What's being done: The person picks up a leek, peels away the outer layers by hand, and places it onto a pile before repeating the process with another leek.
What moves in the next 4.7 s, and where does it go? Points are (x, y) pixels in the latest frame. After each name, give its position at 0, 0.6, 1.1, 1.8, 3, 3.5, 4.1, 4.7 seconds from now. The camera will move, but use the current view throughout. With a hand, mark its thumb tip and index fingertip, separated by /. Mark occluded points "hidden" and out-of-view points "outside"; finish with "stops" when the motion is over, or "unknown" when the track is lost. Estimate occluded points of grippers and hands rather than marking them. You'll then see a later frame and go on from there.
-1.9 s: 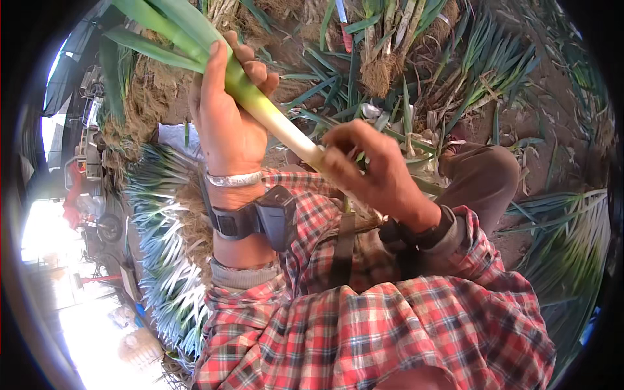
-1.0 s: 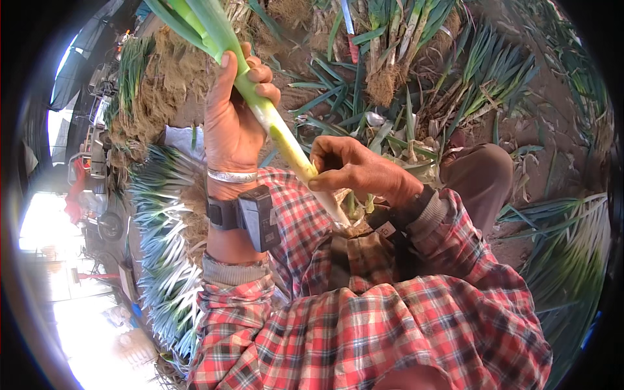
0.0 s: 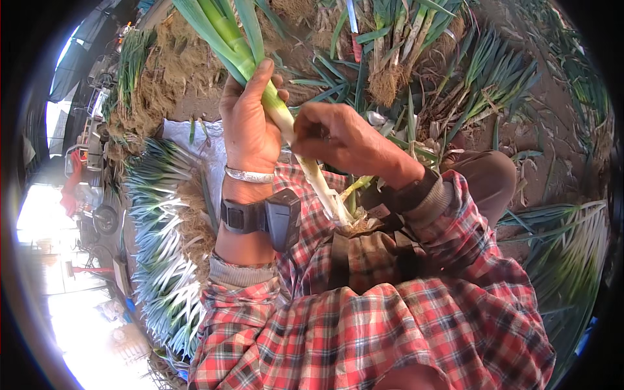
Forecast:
thick leek: (280, 114) (257, 123) (279, 125) (249, 126) (213, 142) (211, 147) (210, 120) (224, 120)
left hand: (265, 63)/(259, 60) (224, 81)/(232, 74) (224, 82)/(253, 64) (173, 64)/(211, 40) (120, 79)/(137, 72) (115, 75)/(131, 69) (108, 91)/(127, 78) (151, 76)/(157, 67)
right hand: (306, 148)/(307, 138) (389, 202)/(391, 191) (352, 146)/(347, 141) (315, 209)/(301, 163) (376, 217)/(382, 213) (337, 218)/(340, 205) (350, 195)/(350, 162) (327, 185)/(332, 155)

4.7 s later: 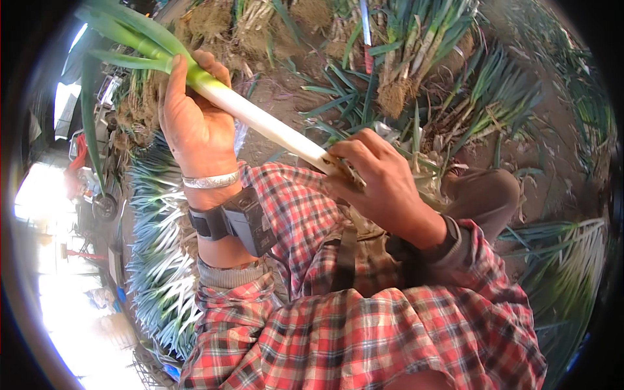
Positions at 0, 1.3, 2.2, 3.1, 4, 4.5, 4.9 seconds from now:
thick leek: (244, 110) (242, 153) (278, 146) (306, 115) (245, 121) (226, 126) (234, 135)
left hand: (178, 61)/(183, 54) (145, 129)/(153, 121) (220, 86)/(224, 79) (271, 56)/(262, 48) (146, 92)/(159, 80) (137, 102)/(153, 85) (152, 98)/(160, 84)
right hand: (333, 181)/(340, 153) (392, 197)/(394, 183) (322, 186)/(338, 176) (365, 195)/(368, 184) (370, 192)/(379, 151) (363, 180)/(355, 163) (352, 206)/(360, 188)

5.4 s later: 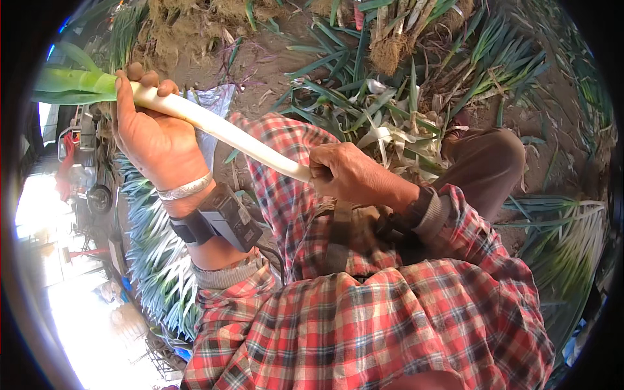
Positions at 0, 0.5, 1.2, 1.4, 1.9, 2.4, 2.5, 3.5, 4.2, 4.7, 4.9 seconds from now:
thick leek: (195, 115) (163, 133) (200, 110) (201, 104) (232, 99) (255, 104) (264, 107) (172, 147) (175, 152) stops
left hand: (119, 81)/(123, 72) (76, 118)/(95, 84) (104, 70)/(124, 51) (116, 62)/(133, 52) (175, 35)/(180, 35) (196, 37)/(204, 24) (192, 50)/(214, 31) (39, 167)/(50, 154) (33, 169)/(51, 148) (37, 179)/(57, 171) (31, 175)/(55, 171)
right hand: (320, 182)/(325, 170) (338, 212)/(343, 182) (341, 216)/(359, 197) (341, 206)/(352, 187) (299, 165)/(309, 143) (337, 172)/(341, 160) (386, 170)/(388, 164) (345, 167)/(345, 151) (355, 132)/(360, 129) (352, 159)/(349, 142) (351, 161)/(349, 143)

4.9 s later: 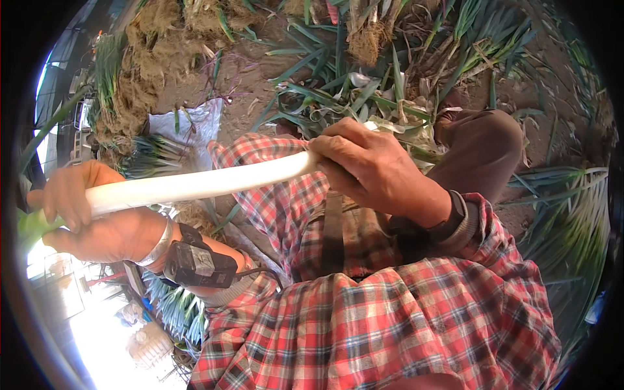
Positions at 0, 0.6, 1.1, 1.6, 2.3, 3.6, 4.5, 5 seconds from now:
thick leek: (156, 191) (161, 163) (161, 159) (156, 165) (149, 168) (160, 184) (144, 170) (151, 176)
left hand: (40, 228)/(59, 222) (56, 173)/(64, 164) (67, 176)/(75, 168) (68, 188)/(71, 181) (57, 197)/(65, 187) (79, 217)/(83, 189) (87, 189)/(77, 194) (85, 190)/(90, 190)
right hand: (325, 168)/(320, 151) (357, 124)/(355, 123) (345, 138)/(346, 136) (323, 151)/(317, 133) (329, 149)/(322, 129) (297, 138)/(299, 132) (273, 146)/(268, 129) (281, 143)/(275, 134)

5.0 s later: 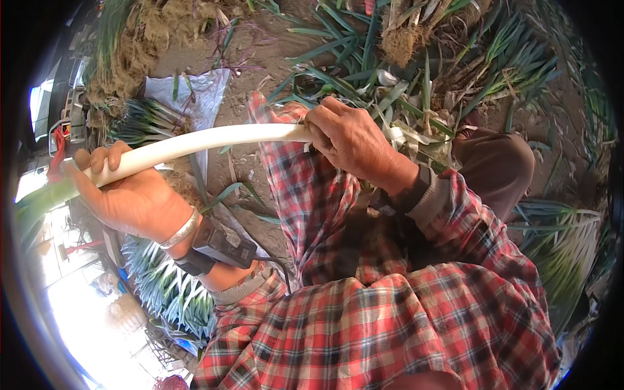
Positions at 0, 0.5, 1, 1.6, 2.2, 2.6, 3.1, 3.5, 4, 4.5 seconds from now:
thick leek: (161, 151) (128, 161) (201, 128) (166, 178) hidden hidden hidden hidden hidden hidden
thin leek: hidden hidden hidden hidden hidden (478, 68) (441, 31) (412, 10) (351, 41) (303, 37)
left hand: (72, 165)/(78, 165) (91, 167)/(90, 158) (129, 135)/(142, 128) (102, 219)/(106, 202) (197, 80)/(208, 75) (342, 34)/(341, 39) (385, 30)/(388, 38) outside outside outside
right hand: (315, 131)/(312, 120) (296, 129)/(288, 95) (446, 162)/(452, 146) (393, 152)/(392, 125) (383, 61)/(382, 53) (456, 89)/(464, 98) (416, 60)/(410, 55) (405, 103)/(396, 87) (349, 63)/(344, 44) (370, 131)/(358, 109)

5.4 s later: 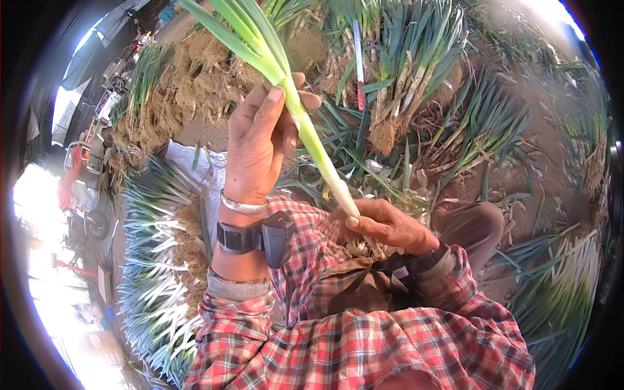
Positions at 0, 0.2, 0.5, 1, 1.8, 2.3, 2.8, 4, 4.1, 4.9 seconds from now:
thin leek: (308, 135) (311, 136) (313, 142) (302, 152) (282, 153) (241, 153) (217, 162) (256, 185) (258, 185) (267, 181)
left hand: (276, 91)/(294, 89) (301, 106)/(298, 105) (304, 119)/(300, 119) (288, 131)/(295, 124) (255, 117)/(265, 113) (175, 108)/(178, 111) (137, 125)/(148, 108) (188, 131)/(215, 102) (187, 132)/(215, 102) (195, 117)/(233, 89)
right hand: (349, 220)/(338, 217) (333, 170)/(339, 154) (333, 164)/(333, 157) (324, 171)/(330, 169) (314, 173)/(310, 164) (423, 249)/(423, 245) (378, 193)/(378, 189) (366, 193)/(366, 180) (355, 198)/(354, 185) (326, 212)/(335, 207)

